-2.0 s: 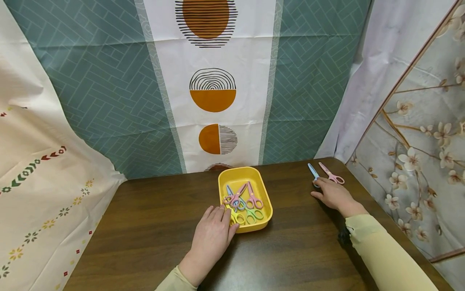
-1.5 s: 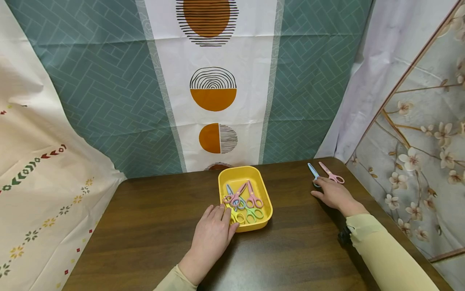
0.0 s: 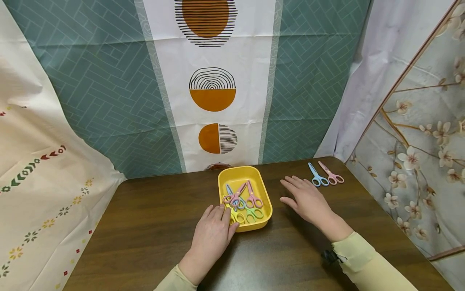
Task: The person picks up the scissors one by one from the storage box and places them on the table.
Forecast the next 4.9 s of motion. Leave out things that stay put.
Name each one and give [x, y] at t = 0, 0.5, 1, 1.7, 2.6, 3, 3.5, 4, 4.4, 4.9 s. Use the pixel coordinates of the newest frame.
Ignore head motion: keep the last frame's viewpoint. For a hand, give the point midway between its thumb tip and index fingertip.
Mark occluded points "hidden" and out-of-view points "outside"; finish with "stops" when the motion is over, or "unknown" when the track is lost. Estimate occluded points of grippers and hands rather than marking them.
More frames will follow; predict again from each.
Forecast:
right hand: [280, 191] [267, 197] [255, 205] [248, 210] stops

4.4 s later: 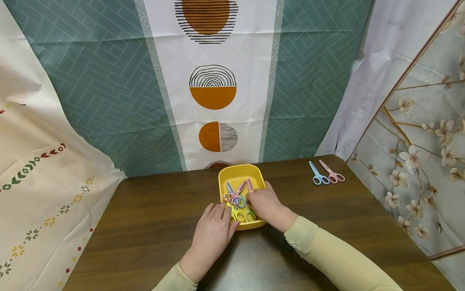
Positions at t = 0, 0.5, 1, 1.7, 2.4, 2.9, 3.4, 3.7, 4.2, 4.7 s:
pink scissors: [251, 189] [250, 190] [250, 189] [249, 189] [263, 183] [278, 183] [287, 189] [288, 191] [287, 196] [287, 198]
right hand: [247, 206] [248, 207] [249, 203] [248, 202] [262, 194] [277, 195] [286, 200] [287, 202] [287, 207] [287, 214]

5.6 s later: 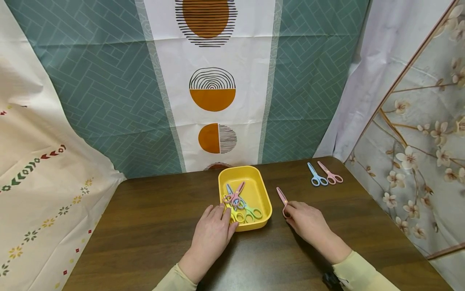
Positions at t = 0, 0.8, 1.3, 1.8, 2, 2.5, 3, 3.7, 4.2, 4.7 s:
pink scissors: [284, 200] [284, 201] [285, 201] [287, 197] [288, 194] [292, 188] [295, 184] [296, 178] stops
right hand: [285, 219] [281, 223] [281, 223] [281, 218] [282, 214] [286, 207] [289, 201] [290, 195] [292, 192] [293, 191]

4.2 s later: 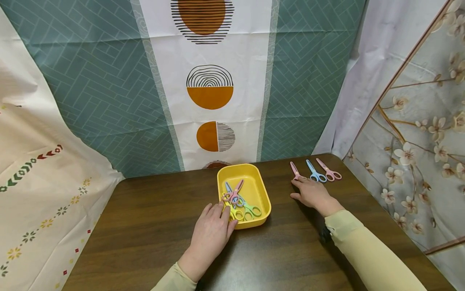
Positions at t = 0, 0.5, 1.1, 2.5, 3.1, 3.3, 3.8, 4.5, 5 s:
right hand: [290, 189] [291, 188] [292, 188] [273, 187] [252, 196] [247, 202] [243, 212] stops

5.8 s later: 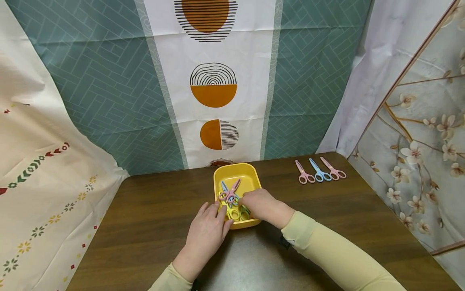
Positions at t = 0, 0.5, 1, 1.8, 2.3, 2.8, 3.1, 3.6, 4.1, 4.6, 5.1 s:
green scissors: [243, 209] [243, 209] [243, 207] [245, 204] [243, 203] [244, 203] [244, 203] [243, 204] [243, 201] [249, 197] [255, 190]
right hand: [243, 211] [243, 211] [242, 208] [244, 204] [245, 206] [244, 211] [243, 211] [242, 212] [243, 210] [249, 208] [255, 201]

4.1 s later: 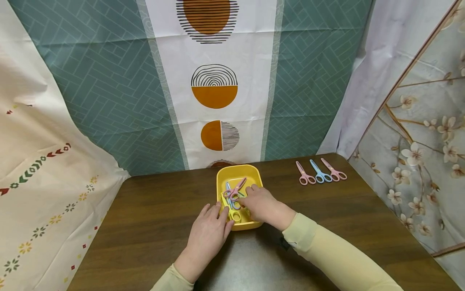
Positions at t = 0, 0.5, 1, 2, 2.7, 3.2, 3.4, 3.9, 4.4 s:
green scissors: [244, 202] [249, 198] [256, 191] [283, 188] [289, 201] stops
right hand: [243, 211] [249, 209] [255, 202] [282, 200] [287, 211] [285, 216] [285, 216] [284, 216] [283, 222]

